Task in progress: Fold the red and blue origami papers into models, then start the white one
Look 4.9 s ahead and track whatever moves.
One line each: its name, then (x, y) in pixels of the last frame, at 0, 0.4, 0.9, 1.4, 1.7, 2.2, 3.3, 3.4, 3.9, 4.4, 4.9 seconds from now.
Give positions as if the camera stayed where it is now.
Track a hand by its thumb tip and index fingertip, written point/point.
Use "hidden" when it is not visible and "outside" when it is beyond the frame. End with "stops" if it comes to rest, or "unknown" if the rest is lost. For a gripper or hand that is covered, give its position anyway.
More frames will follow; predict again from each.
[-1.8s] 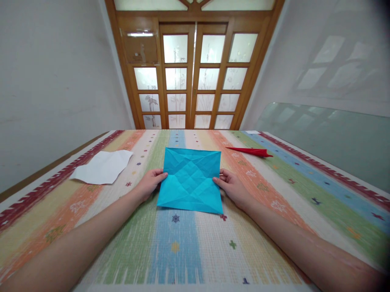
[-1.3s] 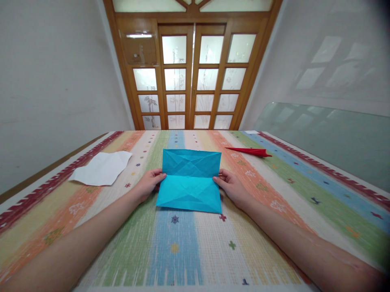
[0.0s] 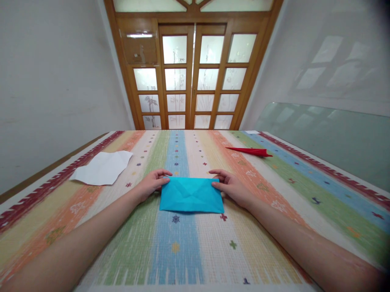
blue origami paper: (191, 195) (189, 207) (186, 224) (184, 221) (192, 215) (196, 215) (194, 197) (194, 196) (187, 226) (181, 220) (176, 220)
left hand: (171, 179)/(172, 176) (175, 191)/(178, 190) (181, 206)/(178, 211) (181, 200)/(175, 206) (178, 199)/(173, 205) (179, 208)/(175, 210) (183, 186)/(192, 199) (190, 199)/(191, 202) (188, 216)/(195, 211) (182, 203)/(182, 210) (181, 199)/(174, 207)
right hand: (212, 184)/(209, 173) (210, 187)/(205, 179) (203, 192)/(198, 181) (205, 198)/(198, 177) (210, 185)/(206, 170) (211, 183)/(207, 170) (196, 244)/(187, 242) (192, 252)/(180, 251) (210, 184)/(207, 173) (203, 198)/(202, 191) (198, 208)/(194, 203)

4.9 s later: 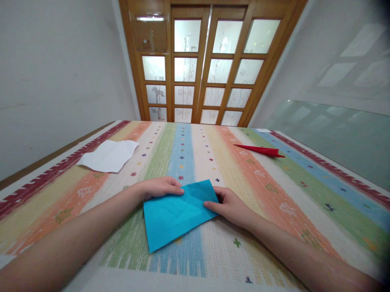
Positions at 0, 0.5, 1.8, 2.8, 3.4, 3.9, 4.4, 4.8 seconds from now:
blue origami paper: (180, 213) (179, 215) (180, 215) (179, 214) (197, 169) (185, 176) (191, 202) (191, 212)
left hand: (187, 193)/(178, 200) (186, 194)/(185, 198) (186, 193)/(184, 197) (181, 189)/(173, 191) (189, 188)/(180, 197) (193, 182)/(190, 188) (183, 207)/(191, 197) (181, 217)/(188, 210)
right hand: (204, 204)/(199, 198) (205, 204)/(197, 196) (214, 213)/(206, 215) (206, 197)/(201, 193) (224, 183)/(219, 174) (210, 224)/(195, 213) (222, 176)/(220, 165) (210, 194)/(206, 172)

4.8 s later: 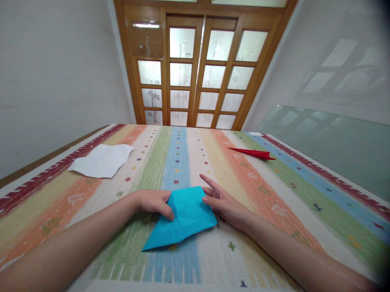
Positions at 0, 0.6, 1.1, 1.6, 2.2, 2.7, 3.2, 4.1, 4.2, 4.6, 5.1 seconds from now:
blue origami paper: (186, 217) (193, 200) (189, 202) (181, 204) (180, 210) (190, 222) (183, 212) (180, 189) (181, 197) (192, 220) (193, 206)
left hand: (176, 222)/(184, 214) (185, 188)/(180, 200) (185, 188)/(180, 199) (184, 185)/(182, 195) (189, 191)/(186, 200) (196, 202)/(183, 207) (188, 187)/(178, 197) (174, 172)/(177, 179) (179, 177)/(180, 186) (193, 194)/(193, 204) (195, 198)/(196, 201)
right hand: (204, 198)/(201, 176) (204, 194)/(201, 187) (200, 200)/(198, 194) (207, 214)/(191, 202) (198, 222)/(189, 208) (197, 203)/(198, 212) (198, 202)/(205, 213) (210, 186)/(209, 185) (205, 194)/(203, 182) (203, 211)/(196, 202) (205, 202)/(202, 199)

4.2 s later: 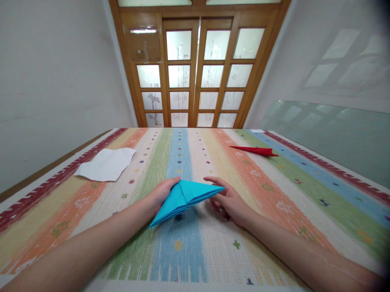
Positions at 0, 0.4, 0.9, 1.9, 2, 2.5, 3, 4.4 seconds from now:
blue origami paper: (184, 197) (195, 220) (196, 206) (201, 199) (201, 199) (197, 205) (188, 193) (205, 218)
left hand: (181, 178)/(183, 186) (195, 194)/(196, 203) (197, 197)/(199, 201) (188, 185)/(189, 177) (190, 189)/(189, 177) (198, 196)/(197, 184) (187, 188)/(188, 188) (187, 203)/(203, 192)
right hand: (207, 193)/(205, 181) (206, 210)/(199, 201) (207, 201)/(204, 199) (206, 199)/(198, 185) (205, 201)/(199, 185) (206, 206)/(194, 186) (205, 190)/(199, 180) (204, 190)/(198, 193)

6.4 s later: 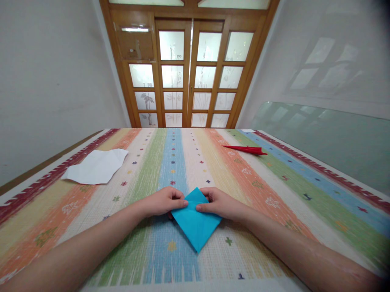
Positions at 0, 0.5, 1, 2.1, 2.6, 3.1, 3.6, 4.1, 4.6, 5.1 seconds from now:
blue origami paper: (197, 219) (187, 191) (192, 192) (190, 203) (191, 210) (192, 214) (193, 217) (193, 221) (195, 226) (193, 227)
left hand: (191, 204)/(179, 210) (179, 181)/(175, 190) (182, 195)/(180, 174) (179, 189)/(182, 180) (180, 193)/(186, 188) (178, 197)/(185, 196) (180, 200)/(189, 194) (182, 202)/(190, 192) (185, 205)/(187, 200) (181, 206)/(187, 209)
right hand: (196, 210)/(192, 205) (202, 185)/(203, 184) (206, 181)/(205, 179) (198, 197)/(196, 178) (198, 199)/(192, 184) (197, 201)/(192, 187) (198, 202)/(191, 186) (197, 204)/(189, 189) (197, 205)/(189, 194) (198, 214)/(190, 214)

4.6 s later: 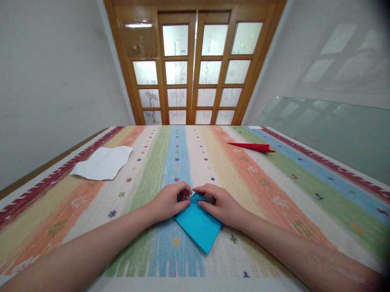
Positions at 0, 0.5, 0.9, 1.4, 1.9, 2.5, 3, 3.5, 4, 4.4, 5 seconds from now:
left hand: (189, 202)/(191, 197) (185, 202)/(191, 206) (183, 204)/(191, 208) (187, 213)/(192, 210) (186, 215)/(190, 217) (184, 215)/(192, 221) (185, 214)/(189, 222) (181, 215)/(187, 223) (179, 215)/(183, 223) (178, 216)/(186, 224) (183, 217)/(192, 221)
right hand: (201, 203)/(193, 191) (202, 211)/(194, 211) (200, 219)/(192, 218) (198, 218)/(194, 219) (199, 220)/(194, 221) (200, 222)/(194, 223) (201, 222)/(192, 222) (203, 225)/(206, 228) (225, 230)/(227, 232) (228, 219)/(236, 223) (224, 255)/(203, 229)

